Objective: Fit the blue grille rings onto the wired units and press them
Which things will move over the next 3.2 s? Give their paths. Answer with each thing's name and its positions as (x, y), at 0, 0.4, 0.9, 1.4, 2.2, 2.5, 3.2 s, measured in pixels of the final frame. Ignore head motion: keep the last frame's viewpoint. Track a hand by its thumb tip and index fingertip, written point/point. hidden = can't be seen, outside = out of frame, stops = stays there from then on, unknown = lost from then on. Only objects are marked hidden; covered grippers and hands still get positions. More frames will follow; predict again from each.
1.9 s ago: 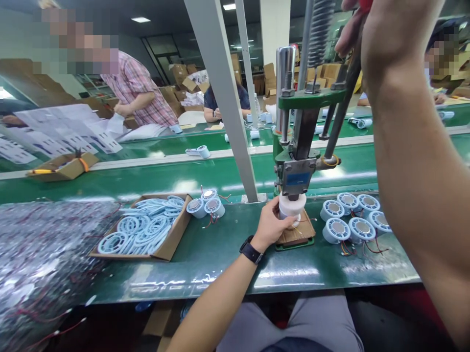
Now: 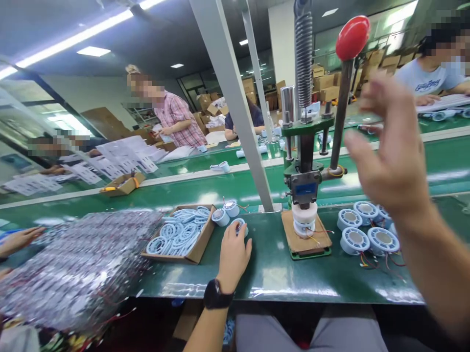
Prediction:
blue wired unit with grille ring: (304, 226) (308, 225) (327, 210) (331, 213) stops
blue wired unit: (239, 229) (271, 246) (271, 246) (270, 246) (283, 276) (282, 276) (287, 292)
blue grille ring: hidden hidden (179, 234) (247, 265) (280, 270) (281, 271) (286, 290)
left hand: (247, 238)/(249, 227) (220, 232)/(223, 222) (187, 223)/(182, 219) (233, 269)/(242, 271) (279, 284)/(276, 246) (282, 284)/(274, 253) (295, 313)/(274, 266)
right hand: (340, 142)/(354, 89) (301, 222)/(317, 199) (326, 209)/(320, 207) (271, 257)/(263, 243) (285, 282)/(282, 254) (284, 282)/(289, 248) (291, 297)/(312, 264)

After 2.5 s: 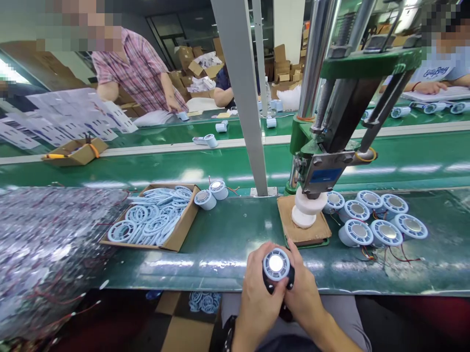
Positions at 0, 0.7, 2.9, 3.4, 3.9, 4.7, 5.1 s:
blue wired unit: (277, 267) (289, 296) (305, 213) (305, 213) (309, 215) (364, 246) (397, 239)
blue wired unit: (205, 199) (205, 199) (205, 195) (251, 224) (273, 228) stops
blue grille ring: (276, 263) (292, 303) hidden hidden hidden (375, 246) (403, 236)
left hand: (276, 276)/(270, 244) (298, 321)/(273, 264) (222, 206)/(219, 190) (260, 247)/(268, 229) (171, 201)/(178, 195) unknown
right hand: (278, 273)/(287, 239) (295, 305)/(330, 275) unknown

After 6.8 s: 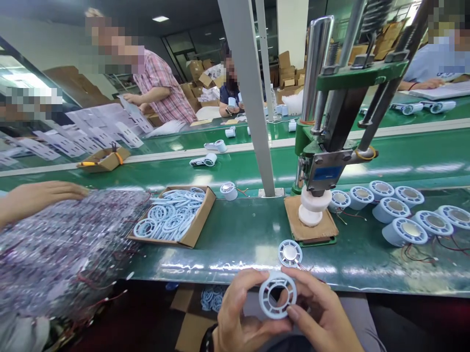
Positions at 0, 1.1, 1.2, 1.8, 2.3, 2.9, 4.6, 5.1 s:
blue grille ring: (278, 295) (272, 290) (272, 289) (272, 294) (277, 299) (278, 293) (272, 298) (199, 302)
left hand: (285, 330)/(239, 294) (287, 336)/(237, 263) (285, 335)/(237, 262) (279, 339)/(233, 276) (280, 331)/(244, 295) (271, 279)/(280, 298) (261, 286)/(264, 297) (193, 290)/(192, 292)
right hand: (286, 307)/(277, 272) (287, 285)/(269, 265) (289, 282)/(270, 264) (292, 295)/(273, 271) (283, 301)/(268, 298) (285, 300)/(276, 309) (275, 301)/(266, 294) (305, 285)/(300, 278)

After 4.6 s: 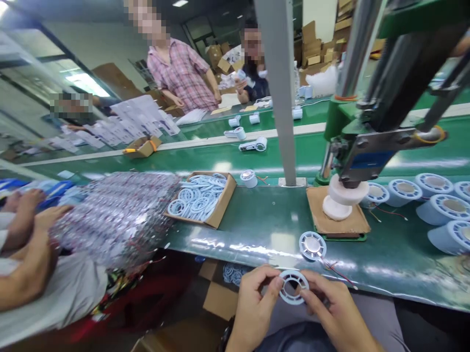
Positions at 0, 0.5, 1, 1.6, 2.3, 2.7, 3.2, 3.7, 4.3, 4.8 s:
blue grille ring: (292, 286) (221, 276) hidden hidden hidden hidden hidden hidden hidden hidden
blue grille ring: hidden hidden hidden (189, 201) (276, 244) (278, 244) (307, 280) (309, 287) (311, 293) (311, 294)
left hand: (281, 274)/(284, 284) (216, 266)/(215, 267) (183, 240)/(179, 238) (194, 197)/(196, 203) (270, 236)/(279, 229) (281, 253)/(275, 232) (301, 298)/(274, 253) (300, 307)/(270, 260) (306, 306)/(275, 273) (307, 307)/(280, 275)
right hand: (295, 290)/(286, 281) (328, 280)/(323, 272) (327, 248)/(326, 241) (314, 251)/(306, 237) (311, 256)/(303, 238) (317, 259)/(314, 239) (318, 297)/(308, 261) (319, 305)/(307, 272) (326, 296)/(313, 287) (327, 296)/(315, 287)

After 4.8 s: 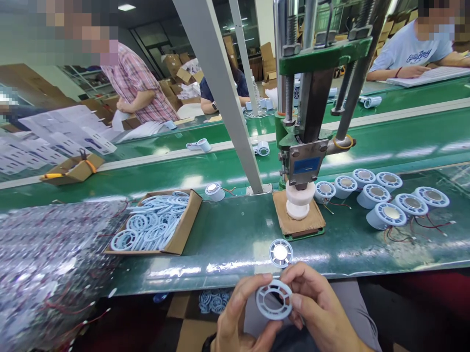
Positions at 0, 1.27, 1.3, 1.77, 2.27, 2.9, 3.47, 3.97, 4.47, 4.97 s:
blue grille ring: hidden hidden hidden (134, 226) (143, 230) (237, 255) (268, 285) (267, 284) (265, 273) (281, 252)
left hand: (273, 313)/(238, 289) (179, 304)/(167, 302) (176, 304)/(163, 303) (138, 215)/(130, 211) (149, 223)/(147, 220) (239, 265)/(237, 240) (278, 319)/(232, 273) (281, 320)/(232, 264) (282, 295)/(237, 249) (290, 260)/(263, 232)
right hand: (288, 296)/(280, 290) (297, 252)/(293, 234) (297, 252)/(293, 234) (281, 261)/(271, 252) (283, 261)/(272, 252) (284, 261)/(270, 250) (278, 286)/(269, 267) (285, 269)/(270, 259) (289, 263)/(279, 236) (282, 259)/(285, 234)

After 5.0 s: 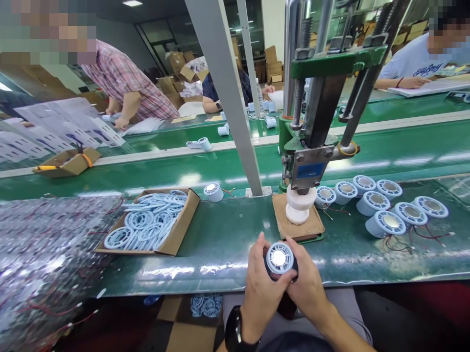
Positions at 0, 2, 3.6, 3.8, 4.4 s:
blue wired unit: (280, 260) (273, 213) (297, 209) (301, 210) (317, 201)
blue wired unit: (213, 192) (213, 192) (213, 192) (213, 192) (255, 227)
blue grille ring: (279, 257) (274, 211) hidden hidden (318, 200)
left hand: (287, 266)/(261, 236) (284, 220)/(275, 203) (299, 215)/(287, 190) (260, 201)/(256, 184) (250, 240)/(261, 219)

